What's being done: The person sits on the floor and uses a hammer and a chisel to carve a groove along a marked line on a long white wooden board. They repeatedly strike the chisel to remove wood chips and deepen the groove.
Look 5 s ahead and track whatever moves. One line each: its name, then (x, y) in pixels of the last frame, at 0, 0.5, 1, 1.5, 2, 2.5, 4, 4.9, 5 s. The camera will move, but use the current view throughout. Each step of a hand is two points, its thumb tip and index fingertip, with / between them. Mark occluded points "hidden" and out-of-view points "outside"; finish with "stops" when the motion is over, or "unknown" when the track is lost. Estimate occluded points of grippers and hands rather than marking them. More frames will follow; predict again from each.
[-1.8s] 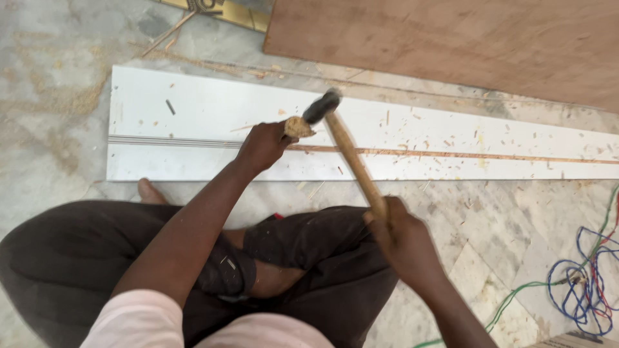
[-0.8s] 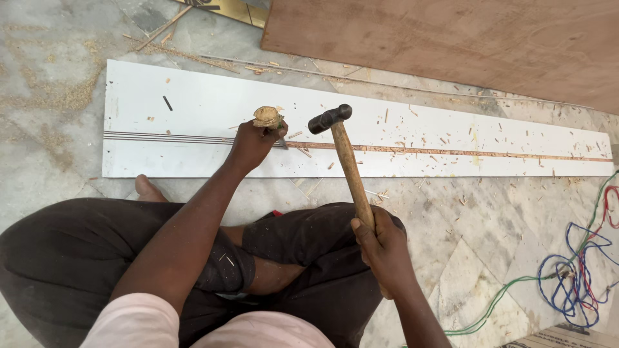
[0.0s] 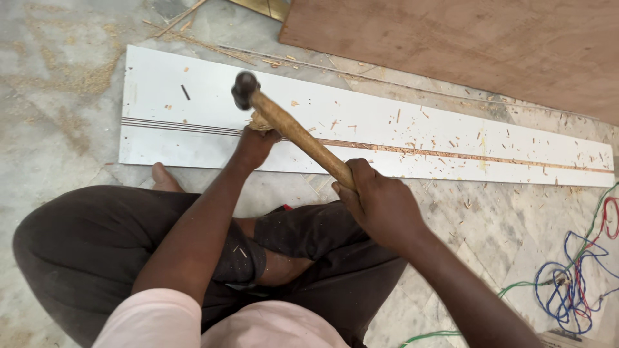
ball-peen hammer with wooden handle: (308, 143) (302, 147) (299, 114) (290, 133) (303, 146) (289, 128) (320, 109) (258, 127) (256, 130)
chisel with green and wooden handle: (263, 126) (274, 133) (285, 128) (275, 133) (273, 138) (279, 132) (289, 130) (282, 122) (281, 121)
left hand: (282, 132)/(282, 126) (286, 144)/(288, 134) (293, 132)/(295, 127) (287, 135)/(285, 129) (286, 140)/(285, 131) (287, 139)/(284, 136) (297, 133)/(298, 130) stops
right hand: (337, 188)/(353, 173) (330, 177)/(347, 165) (334, 161)/(358, 149) (338, 181)/(358, 163) (332, 177)/(353, 165) (330, 167)/(354, 155) (353, 163)/(376, 158) (307, 176)/(326, 154) (312, 181)/(331, 159)

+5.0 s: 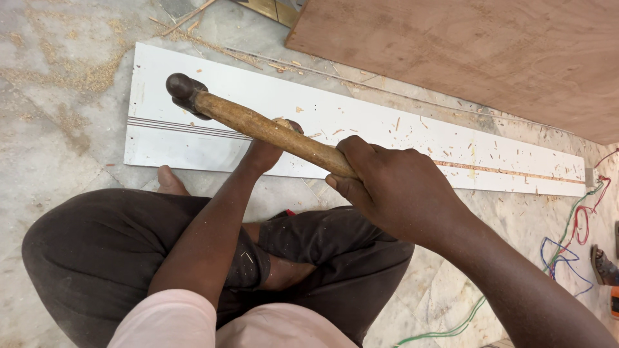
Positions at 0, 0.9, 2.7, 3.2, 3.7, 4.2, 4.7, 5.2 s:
ball-peen hammer with wooden handle: (279, 135) (283, 137) hidden hidden (315, 140) (354, 196) (350, 197) (345, 208)
chisel with green and wooden handle: (283, 124) hidden (251, 96) (252, 101) (252, 101) (266, 114) (278, 121) (277, 134)
left hand: (295, 134)/(300, 135) (294, 145)/(297, 134) (264, 109)/(252, 81) (265, 120)/(241, 102) (270, 112)/(252, 96) (282, 122)/(266, 110) (285, 129)/(275, 129) (284, 144)/(279, 135)

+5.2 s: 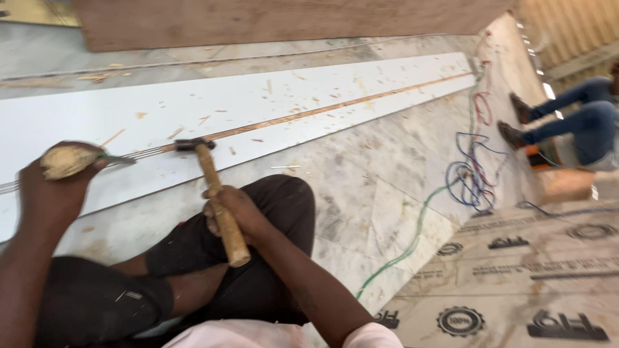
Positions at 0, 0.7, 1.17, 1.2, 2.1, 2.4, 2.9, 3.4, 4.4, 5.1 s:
ball-peen hammer with wooden handle: (219, 198) (225, 192) (226, 193) (226, 193) (225, 180) (211, 162) (203, 153) (198, 156) (208, 158) (212, 159)
chisel with green and wooden handle: (89, 159) (116, 152) (118, 152) (118, 153) (115, 145) (122, 146) (122, 143) (117, 148) (124, 151) (120, 148)
left hand: (105, 165)/(94, 159) (117, 154)/(118, 143) (118, 154)/(117, 142) (118, 155)/(117, 142) (121, 150)/(114, 141) (126, 150)/(117, 142) (122, 149)/(118, 142) (120, 155)/(113, 148) (120, 158)/(117, 144) (119, 155)/(118, 146)
right hand: (214, 191)/(206, 195) (212, 189)/(202, 193) (212, 189)/(202, 192) (212, 190)/(202, 192) (200, 212)/(201, 195) (196, 214)/(200, 180) (195, 201)/(207, 178) (194, 199)/(205, 177) (192, 207)/(205, 193) (210, 208)/(222, 186)

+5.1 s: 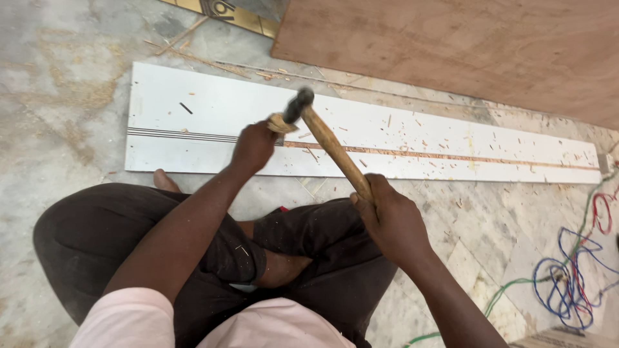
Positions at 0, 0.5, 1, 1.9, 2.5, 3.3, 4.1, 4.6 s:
ball-peen hammer with wooden handle: (342, 161) (338, 158) (342, 160) (286, 250) stops
chisel with green and wooden handle: (280, 129) (280, 132) (276, 129) (297, 151) (340, 151) (333, 145) (347, 157) (340, 135)
left hand: (278, 134)/(278, 127) (278, 135)/(275, 133) (277, 131)/(277, 127) (299, 158)/(297, 146) (275, 122)/(267, 104) (257, 141)/(250, 122) (260, 142)/(265, 136) (331, 154)/(333, 125)
right hand: (354, 199)/(364, 185) (348, 196)/(360, 176) (351, 193)/(362, 178) (316, 190)/(329, 163) (343, 161)/(345, 153) (351, 151)/(347, 145) (356, 166)/(357, 158) (352, 138)/(349, 134)

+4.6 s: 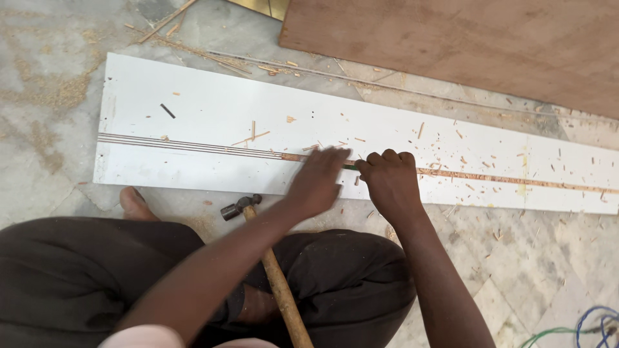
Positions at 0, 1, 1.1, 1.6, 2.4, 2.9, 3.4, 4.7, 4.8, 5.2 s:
ball-peen hammer with wooden handle: (276, 276) (356, 279) (398, 267) (413, 250) (436, 251) (384, 255) (429, 262) (391, 257) stops
chisel with green and wooden handle: (351, 167) (342, 157) (343, 159) (345, 168) (339, 165) (332, 165) (337, 161) (332, 163) (326, 161) (326, 160)
left hand: (338, 186)/(346, 152) (347, 164)/(345, 157) (347, 168)/(344, 161) (353, 182)/(348, 174) (351, 180)/(346, 171) (345, 179)/(337, 170) (352, 175)/(345, 163) (338, 177)/(336, 171) (333, 176)/(332, 169) (331, 176)/(328, 167)
right hand: (365, 174)/(363, 168) (354, 327)/(361, 295) (380, 320)/(398, 290) (406, 267)/(401, 251) (420, 268)/(418, 254) (387, 266)/(388, 251) (424, 274)/(421, 258) (383, 267)/(383, 248) (389, 271)/(383, 252) (395, 270)/(390, 252)

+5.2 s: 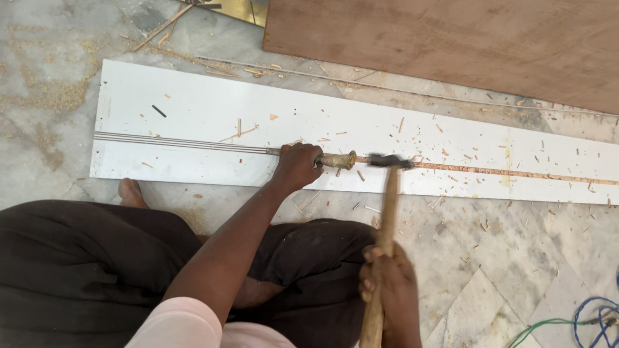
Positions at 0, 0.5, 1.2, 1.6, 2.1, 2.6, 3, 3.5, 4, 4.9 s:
ball-peen hammer with wooden handle: (383, 246) (355, 249) (361, 249) (360, 247) (378, 245) (383, 242) (393, 231) (405, 234) (371, 243) (359, 243)
chisel with green and wooden handle: (314, 157) (295, 173) (306, 158) (323, 157) (323, 155) (320, 154) (305, 150) (315, 151) (312, 154) (303, 154)
left hand: (320, 172)/(317, 164) (303, 184)/(297, 175) (318, 170)/(314, 163) (335, 168)/(329, 161) (332, 167)/(327, 163) (331, 164)/(325, 161) (316, 162)/(311, 158) (325, 162)/(321, 157) (324, 164)/(320, 159) (318, 164)/(311, 160)
right hand: (379, 249)/(375, 235) (349, 250)/(345, 236) (357, 249)/(352, 233) (356, 248)/(352, 233) (366, 249)/(367, 234) (373, 248)/(374, 234) (376, 242)/(380, 226) (381, 245)/(387, 229) (363, 252)/(363, 234) (353, 247)/(355, 231)

